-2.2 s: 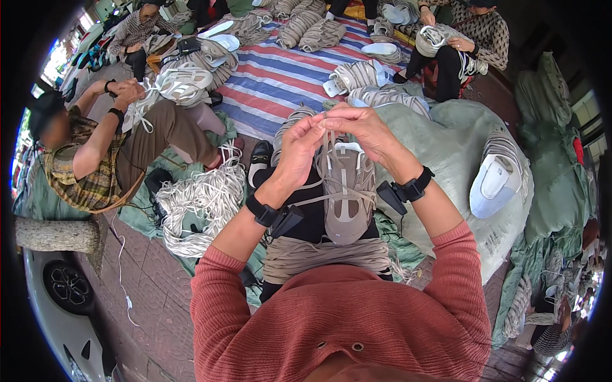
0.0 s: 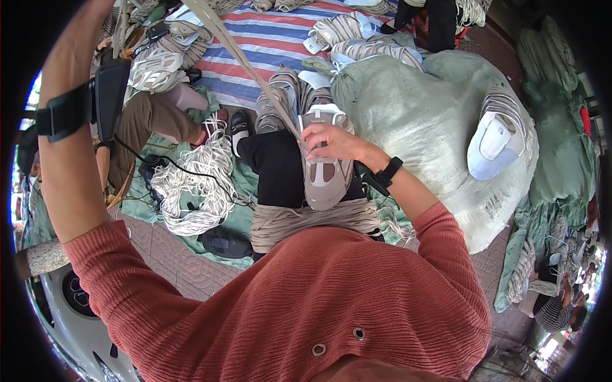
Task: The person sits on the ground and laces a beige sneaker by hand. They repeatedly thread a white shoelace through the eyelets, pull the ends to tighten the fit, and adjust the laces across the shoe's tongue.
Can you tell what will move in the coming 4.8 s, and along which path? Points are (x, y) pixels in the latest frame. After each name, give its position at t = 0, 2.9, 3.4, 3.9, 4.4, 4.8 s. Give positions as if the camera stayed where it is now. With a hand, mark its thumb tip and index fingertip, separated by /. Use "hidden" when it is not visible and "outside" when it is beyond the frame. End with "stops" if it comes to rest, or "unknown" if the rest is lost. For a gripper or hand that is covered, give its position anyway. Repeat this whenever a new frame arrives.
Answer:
flat beige shoelace: (292, 130) (318, 123) (320, 125) (304, 127) (325, 153) (330, 156)
right hand: (313, 158)/(312, 156) (326, 149)/(317, 146) (320, 157)/(315, 157) (320, 158)/(311, 151) (542, 129)/(537, 113) (544, 185)/(541, 192)

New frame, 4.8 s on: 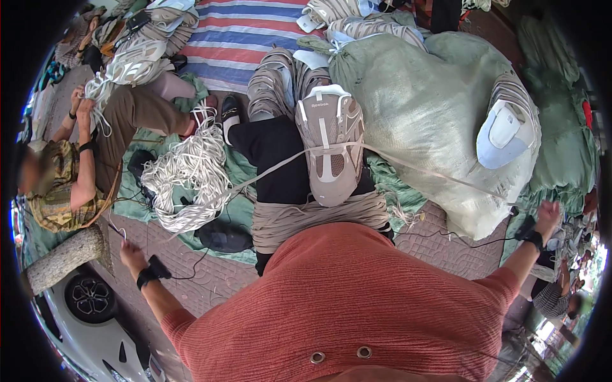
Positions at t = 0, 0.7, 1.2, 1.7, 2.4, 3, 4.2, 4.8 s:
flat beige shoelace: (332, 147) (301, 149) (320, 148) (310, 154) (310, 148) (310, 149) (323, 138) (321, 143)
left hand: (126, 256)/(128, 260) (282, 155)/(285, 156) (286, 136)/(288, 132) (297, 156)/(298, 154) (303, 150)/(299, 140) (303, 154)/(298, 142) (300, 147)/(297, 135) (298, 160)/(298, 158)
right hand: (542, 167)/(539, 173) (312, 148)/(310, 152) (307, 119)/(311, 127) (313, 145)/(312, 139) (315, 140)/(311, 142) (321, 140)/(309, 142) (401, 40)/(405, 37) (326, 122)/(331, 124)

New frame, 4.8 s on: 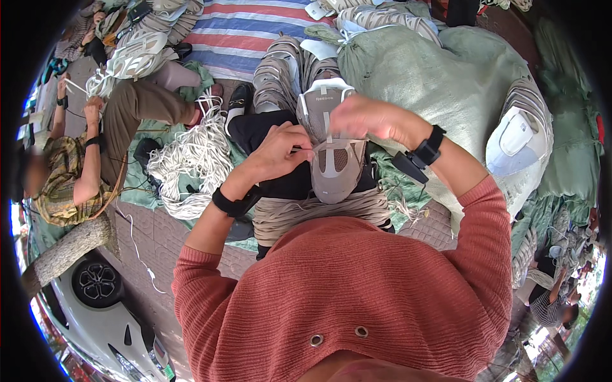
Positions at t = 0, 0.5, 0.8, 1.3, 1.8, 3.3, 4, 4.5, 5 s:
beige sneaker upper: (332, 141) (330, 141) (334, 142) (330, 140) (319, 141) (316, 143) (317, 147) (311, 147) (318, 142)
flat beige shoelace: (330, 142) (338, 137) (350, 138) (351, 138) (318, 143) (333, 145) (335, 147) (284, 150) (299, 141)
left hand: (306, 158)/(305, 155) (316, 146)/(321, 132) (333, 148)/(328, 129) (334, 140)/(331, 134) (178, 167)/(180, 169) (326, 141)/(334, 138) (331, 142)/(334, 140) unknown
right hand: (337, 121)/(342, 123) (517, 58)/(524, 68) (463, 74)/(456, 77) (391, 136)/(383, 129) (352, 126)/(351, 122) (344, 147)/(347, 130) (345, 157)/(345, 141) (352, 159)/(349, 140) (355, 144)/(349, 135)

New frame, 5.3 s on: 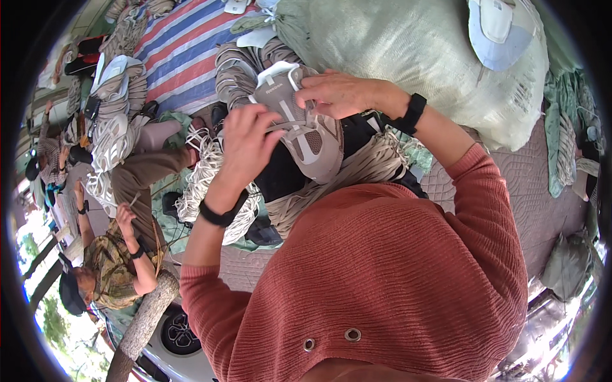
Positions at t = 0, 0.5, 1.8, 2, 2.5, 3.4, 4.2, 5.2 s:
beige sneaker upper: (302, 122) (306, 122) (320, 106) (320, 106) (320, 106) (316, 113) (304, 120) (304, 119)
flat beige shoelace: (295, 127) (298, 129) (282, 142) (306, 120) (305, 120) (298, 127) (296, 122) (302, 121)
left hand: (272, 133)/(270, 117) (275, 104)/(270, 97) (183, 272)/(182, 270) (188, 219)/(184, 210) (278, 135)/(278, 133) (290, 133)/(288, 136) (268, 126)/(263, 125) (292, 132)/(282, 119)

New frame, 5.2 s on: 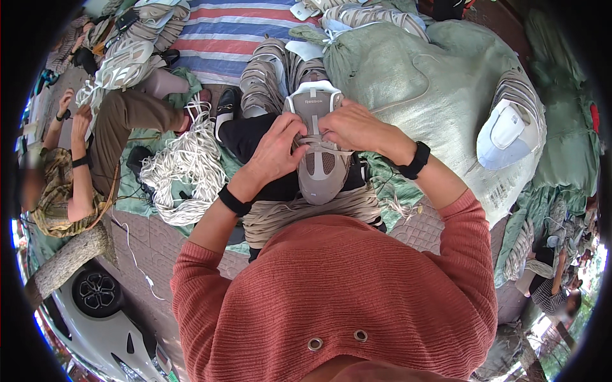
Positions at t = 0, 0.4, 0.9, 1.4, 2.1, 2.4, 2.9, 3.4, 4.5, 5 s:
flat beige shoelace: (318, 143) (321, 140) (317, 141) (316, 144) (328, 148) (329, 146) (319, 142) (304, 140) (308, 136) (313, 137)
left hand: (305, 148)/(304, 133) (309, 147)/(308, 130) (211, 113)/(226, 106) (253, 147)/(248, 151) (320, 139)/(326, 132) (320, 135)/(328, 131) (216, 62)/(218, 56) unknown
right hand: (328, 137)/(329, 131) (334, 107)/(332, 113) (408, 114)/(399, 104) (346, 138)/(346, 135) (336, 139)/(337, 126) (337, 140)/(335, 122) (340, 137)/(343, 127) (335, 132)/(335, 125) (337, 145)/(335, 140) (337, 130)/(339, 122)

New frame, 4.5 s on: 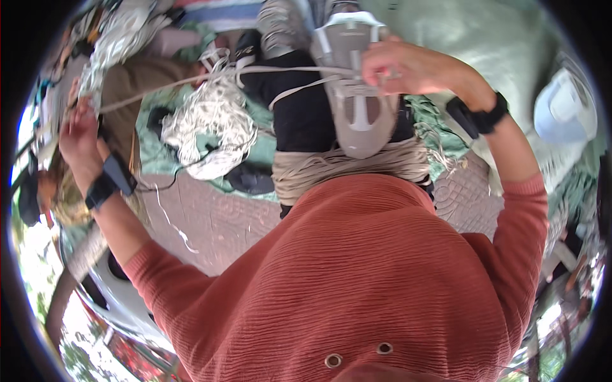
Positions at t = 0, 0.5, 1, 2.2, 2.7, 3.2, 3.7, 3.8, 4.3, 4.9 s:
flat beige shoelace: (342, 76) (348, 78) (350, 77) (367, 88) (362, 82) (351, 86) (355, 81) (353, 78) (308, 72) (350, 83)
left hand: (68, 123)/(76, 104) (75, 145)/(77, 136) unknown
right hand: (380, 88)/(378, 81) (379, 69)/(381, 60) (380, 83)/(377, 72) (378, 85)/(378, 71) (368, 89)/(371, 75) (362, 85)/(364, 75) (370, 66)/(374, 73) (370, 67)/(372, 73) (338, 93)/(332, 85) unknown

